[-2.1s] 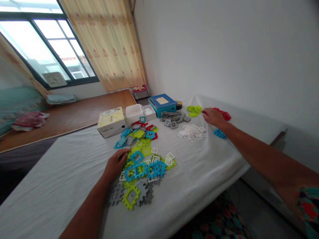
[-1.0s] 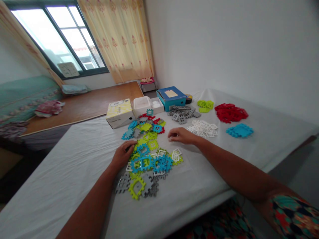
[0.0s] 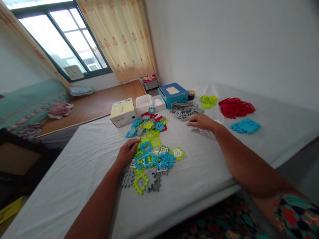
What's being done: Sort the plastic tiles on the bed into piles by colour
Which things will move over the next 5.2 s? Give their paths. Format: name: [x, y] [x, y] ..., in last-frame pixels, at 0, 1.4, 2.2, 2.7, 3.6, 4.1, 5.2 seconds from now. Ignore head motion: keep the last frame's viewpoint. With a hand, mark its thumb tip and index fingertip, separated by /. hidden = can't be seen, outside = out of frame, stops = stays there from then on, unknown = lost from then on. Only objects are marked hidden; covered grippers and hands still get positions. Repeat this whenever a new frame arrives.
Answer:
white lattice tile: [177, 153] [166, 139] [168, 137] [171, 134] [168, 146] stops
solid lime green tile: [179, 155] [164, 143] [164, 137] stops
left hand: [138, 144]/[140, 142] [121, 141]/[121, 139] [124, 139]/[129, 137] [126, 139]/[130, 138] stops
right hand: [186, 125]/[188, 126] [168, 145]/[165, 136] [167, 143]/[165, 136] [170, 136]/[167, 135] [173, 145]/[170, 145] [174, 149]/[171, 144] [172, 148]/[170, 146]

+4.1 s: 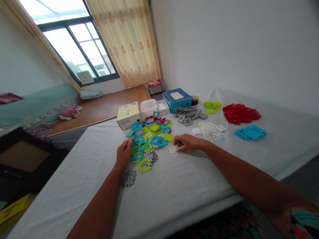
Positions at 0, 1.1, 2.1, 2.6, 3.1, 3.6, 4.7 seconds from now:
solid lime green tile: [169, 137] [169, 137] [169, 137] [168, 136] [180, 127] [210, 104] hidden
right hand: [178, 152]/[175, 147] [175, 151]/[174, 149] [188, 133]/[188, 133] [170, 146]/[165, 141] [182, 124]/[179, 123] [216, 105]/[215, 104] [154, 135]/[154, 133]

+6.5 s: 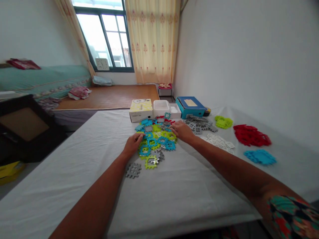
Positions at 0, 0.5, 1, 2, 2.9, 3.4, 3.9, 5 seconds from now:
grey toothed tile: [133, 171] [133, 171] [133, 171] [133, 171] [139, 174] [142, 162] [144, 153] [142, 150]
grey tile: [172, 127] [201, 120] hidden hidden hidden hidden hidden hidden
blue toothed tile: hidden hidden hidden hidden hidden hidden [181, 144] [200, 130]
left hand: [143, 135]/[146, 136] [143, 135]/[145, 135] [142, 135]/[144, 136] [153, 131]/[155, 132] [145, 173]/[150, 154] [167, 163]/[169, 151] [172, 154]/[173, 148] [167, 148]/[169, 147]
right hand: [172, 128]/[171, 128] [201, 117]/[200, 116] [180, 145]/[175, 143] [179, 149]/[175, 141] [179, 151]/[176, 143] [179, 148]/[177, 141] [184, 140]/[181, 139] [207, 130]/[204, 128]

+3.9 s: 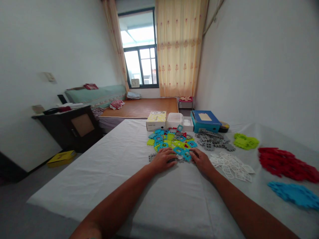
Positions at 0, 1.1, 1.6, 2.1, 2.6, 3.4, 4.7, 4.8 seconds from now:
blue toothed tile: [187, 156] [207, 145] [246, 132] [257, 155] hidden hidden hidden hidden
lime green frame tile: hidden hidden hidden hidden hidden [184, 145] [277, 184] [282, 188]
left hand: [176, 164]/[179, 159] [172, 157]/[174, 157] [170, 156]/[173, 156] [171, 158]/[174, 157] [166, 149]/[168, 148] [160, 146]/[162, 146] stops
right hand: [190, 152]/[188, 152] [214, 145]/[212, 143] [252, 132]/[253, 132] [260, 150]/[260, 150] unknown

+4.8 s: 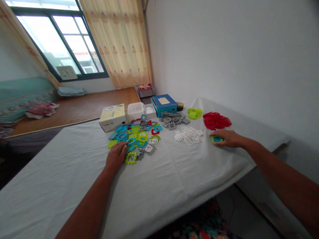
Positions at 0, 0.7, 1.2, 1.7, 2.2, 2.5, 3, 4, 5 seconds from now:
lime green frame tile: [217, 139] [196, 116] hidden hidden hidden hidden hidden hidden hidden
lime green frame tile: [155, 139] [155, 139] [155, 139] [155, 139] [153, 141] [154, 142] [155, 142] [154, 144] [192, 103]
right hand: [214, 143]/[210, 136] [196, 122]/[195, 118] [162, 129]/[160, 127] [153, 141]/[152, 140] [154, 141]/[150, 139] [154, 143]/[151, 139] [155, 145]/[151, 142] [156, 147]/[154, 141] [191, 105]/[192, 102]

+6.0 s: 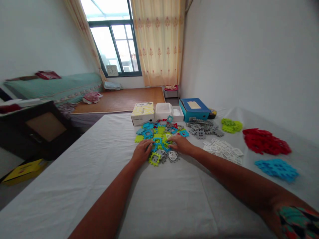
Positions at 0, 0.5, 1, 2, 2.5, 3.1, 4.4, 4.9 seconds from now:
lime green frame tile: [168, 141] [199, 123] [231, 122] hidden hidden hidden hidden hidden
right hand: [169, 146]/[167, 143] [204, 120]/[201, 120] [238, 118]/[237, 118] [173, 137]/[170, 135] [173, 145]/[171, 138] [173, 140]/[170, 135] unknown

